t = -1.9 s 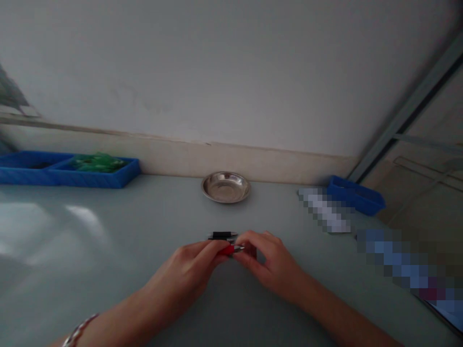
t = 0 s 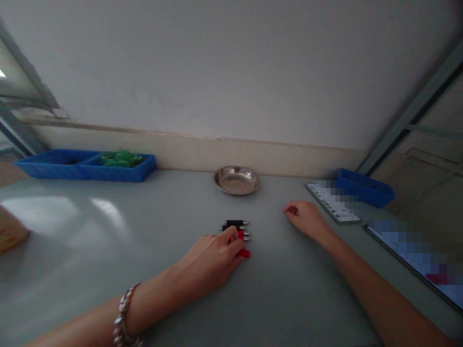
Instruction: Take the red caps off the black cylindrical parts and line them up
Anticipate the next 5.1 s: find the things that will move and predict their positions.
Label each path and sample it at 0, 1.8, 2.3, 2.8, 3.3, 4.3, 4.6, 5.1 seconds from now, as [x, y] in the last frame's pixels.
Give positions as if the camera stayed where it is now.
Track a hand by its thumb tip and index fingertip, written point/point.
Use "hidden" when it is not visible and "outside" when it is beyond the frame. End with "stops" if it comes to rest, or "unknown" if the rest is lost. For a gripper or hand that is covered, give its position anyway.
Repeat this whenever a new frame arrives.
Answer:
red pen grip section: [243, 254] [241, 266] stops
silver metal pen tip: [247, 238] [255, 242] [256, 238] [257, 234] [259, 230] [259, 229] hidden hidden
left hand: [244, 254]/[245, 253] [223, 246]/[235, 248] [236, 236]/[240, 239] [231, 238]/[235, 239] [236, 235]/[239, 239] [236, 234]/[236, 239] [236, 236]/[237, 241] [238, 234]/[239, 247]

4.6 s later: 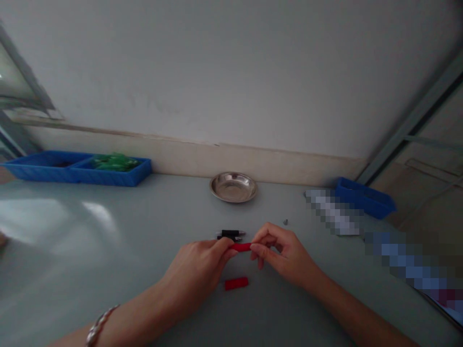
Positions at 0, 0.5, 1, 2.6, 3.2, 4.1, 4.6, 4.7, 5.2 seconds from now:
red pen grip section: [241, 248] [243, 249] [242, 254] [233, 277] stops
red pen grip section: [233, 248] [233, 248] [233, 248] [233, 248] [233, 248] [241, 250] [240, 244] [234, 239] [232, 260]
silver metal pen tip: [242, 247] [242, 247] [242, 247] [242, 247] [242, 247] [257, 247] [261, 242] [272, 232] [293, 221]
left hand: [232, 251]/[232, 255] [234, 249]/[234, 263] [239, 249]/[222, 276] unknown
right hand: [251, 248]/[255, 251] [254, 252]/[255, 257] [258, 255]/[255, 259] [276, 240]/[272, 235] [270, 235]/[266, 233] [253, 252]/[248, 251] [260, 245]/[258, 247] [269, 236]/[267, 235] [293, 225]/[289, 224]

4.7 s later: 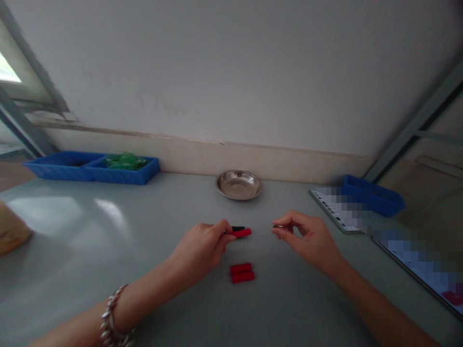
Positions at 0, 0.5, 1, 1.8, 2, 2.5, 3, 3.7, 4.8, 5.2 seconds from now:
red pen grip section: [241, 233] [239, 253] stops
black pen grip section: [235, 235] [235, 235] [233, 237] [247, 232] [251, 235] [249, 237] [250, 236] [249, 238] [243, 233] [236, 239]
silver metal pen tip: [278, 227] [298, 217] hidden hidden hidden hidden hidden hidden hidden hidden
silver metal pen tip: [244, 234] [244, 234] [244, 235] [261, 230] [263, 233] [262, 237] [262, 234] hidden [266, 229] [274, 225]
left hand: [231, 238]/[231, 239] [230, 254]/[229, 254] [224, 240]/[227, 236] [237, 236]/[236, 233] [237, 241]/[239, 238] [232, 242]/[239, 241] [234, 240]/[237, 239] [235, 242]/[236, 244] [232, 235]/[232, 238] [227, 241]/[225, 239]
right hand: [274, 231]/[272, 230] [298, 221]/[295, 220] [300, 234]/[293, 235] [263, 232]/[268, 244] [263, 231]/[268, 247] [259, 241]/[262, 244] [261, 237]/[263, 244] [258, 240]/[262, 241] [270, 235]/[263, 236] [276, 228]/[269, 228]

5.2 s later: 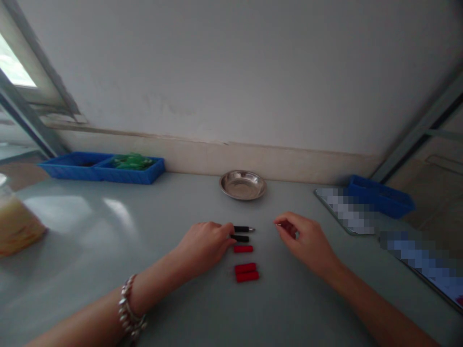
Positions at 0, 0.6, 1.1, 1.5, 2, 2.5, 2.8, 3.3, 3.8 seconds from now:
black pen grip section: [241, 228] [239, 227] [250, 227] [255, 237] [256, 233] [256, 232] [257, 236] [239, 218] [238, 234]
silver metal pen tip: [252, 229] [251, 223] [264, 226] hidden hidden hidden hidden hidden hidden
left hand: [232, 240]/[229, 238] [231, 230]/[233, 228] [237, 231]/[239, 229] [234, 241]/[244, 240] [241, 237]/[246, 235] [239, 239]/[245, 238] [244, 240]/[244, 251] [231, 224]/[227, 235] [226, 236]/[231, 235]
right hand: [281, 228]/[274, 228] [276, 230]/[275, 226] [269, 229]/[267, 229] [265, 239]/[266, 244] [269, 232]/[270, 245] [267, 235]/[266, 238] [269, 240]/[267, 241] [280, 231]/[275, 234] [283, 236]/[280, 238]

